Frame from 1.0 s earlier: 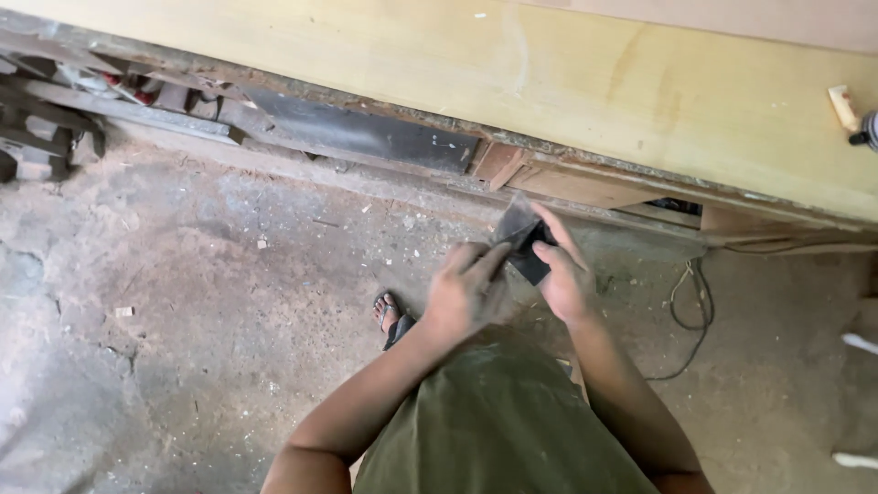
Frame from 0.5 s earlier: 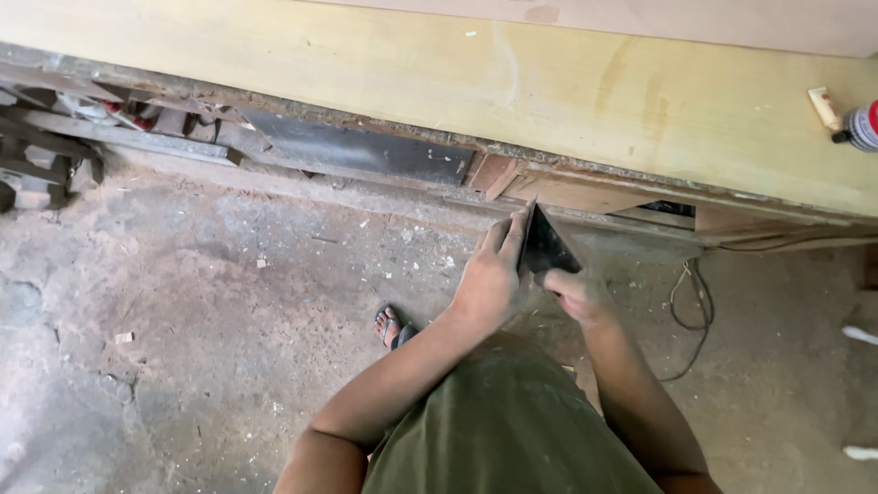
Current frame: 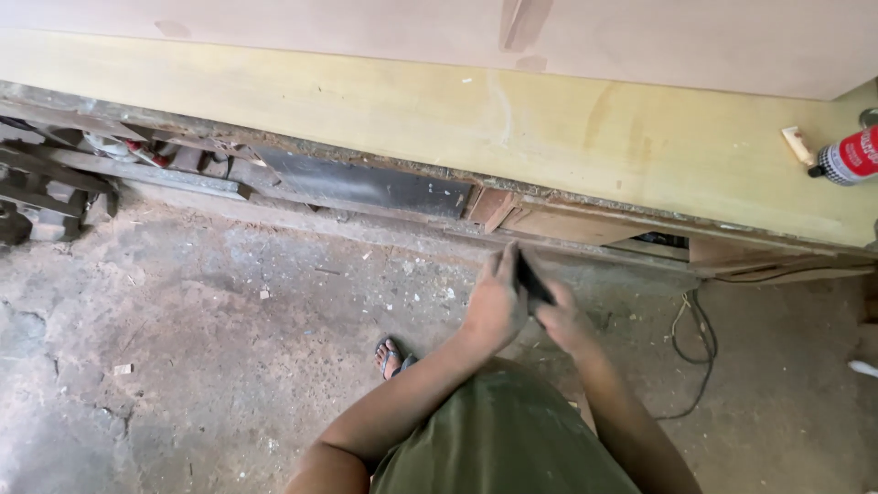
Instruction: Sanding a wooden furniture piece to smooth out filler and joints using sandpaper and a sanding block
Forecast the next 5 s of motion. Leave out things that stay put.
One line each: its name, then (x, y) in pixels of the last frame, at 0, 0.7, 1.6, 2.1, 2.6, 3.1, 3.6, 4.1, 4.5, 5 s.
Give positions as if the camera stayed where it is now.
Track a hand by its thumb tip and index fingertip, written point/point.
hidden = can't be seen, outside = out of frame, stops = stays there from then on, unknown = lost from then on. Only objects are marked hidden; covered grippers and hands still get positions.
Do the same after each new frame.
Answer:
dark rectangular metal putty scraper: (514, 270) (632, 305) (680, 316) (677, 315) (635, 281) (637, 291) (572, 270) (582, 292) (552, 291) (596, 287)
dark rectangular metal putty scraper: (534, 281) (606, 276) (647, 277) (653, 272) (663, 296) (656, 310) (647, 335) (642, 307) (638, 285) (635, 340)
left hand: (521, 292)/(514, 247) (608, 318)/(636, 276) (665, 329)/(687, 289) (662, 334)/(680, 284) (633, 308)/(633, 252) (630, 311)/(635, 263) (568, 271)/(569, 282) (579, 305)/(583, 301) (555, 294)/(528, 276) (593, 303)/(602, 280)
right hand: (526, 302)/(508, 281) (605, 291)/(586, 294) (680, 255)/(631, 242) (704, 254)/(638, 241) (666, 282)/(638, 257) (663, 312)/(638, 278) (641, 328)/(645, 316) (626, 292)/(618, 271) (640, 273)/(642, 273) (629, 321)/(617, 331)

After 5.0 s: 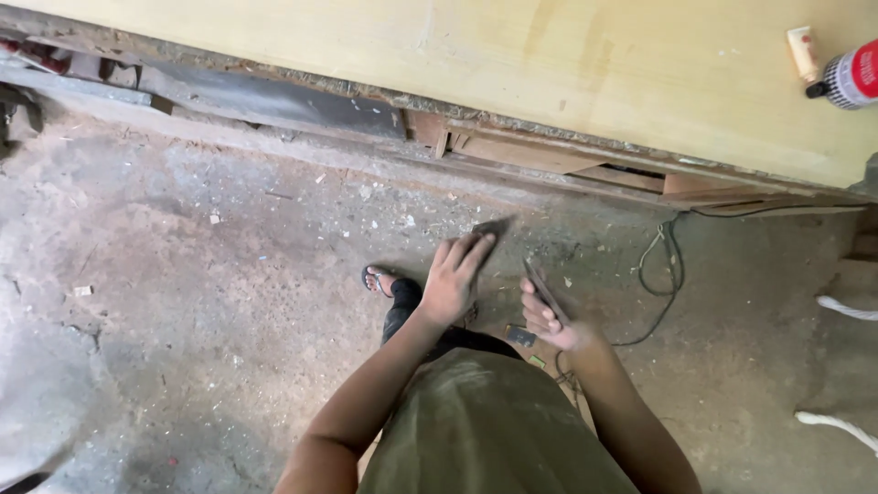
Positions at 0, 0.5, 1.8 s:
dark rectangular metal putty scraper: (486, 242) (516, 257) (515, 78)
dark rectangular metal putty scraper: (546, 292) (631, 331) (559, 169)
left hand: (480, 260)/(493, 234) (498, 307)/(528, 265) (519, 68)/(510, 75)
right hand: (543, 272)/(529, 281) (613, 273)/(594, 264) (559, 98)/(551, 119)

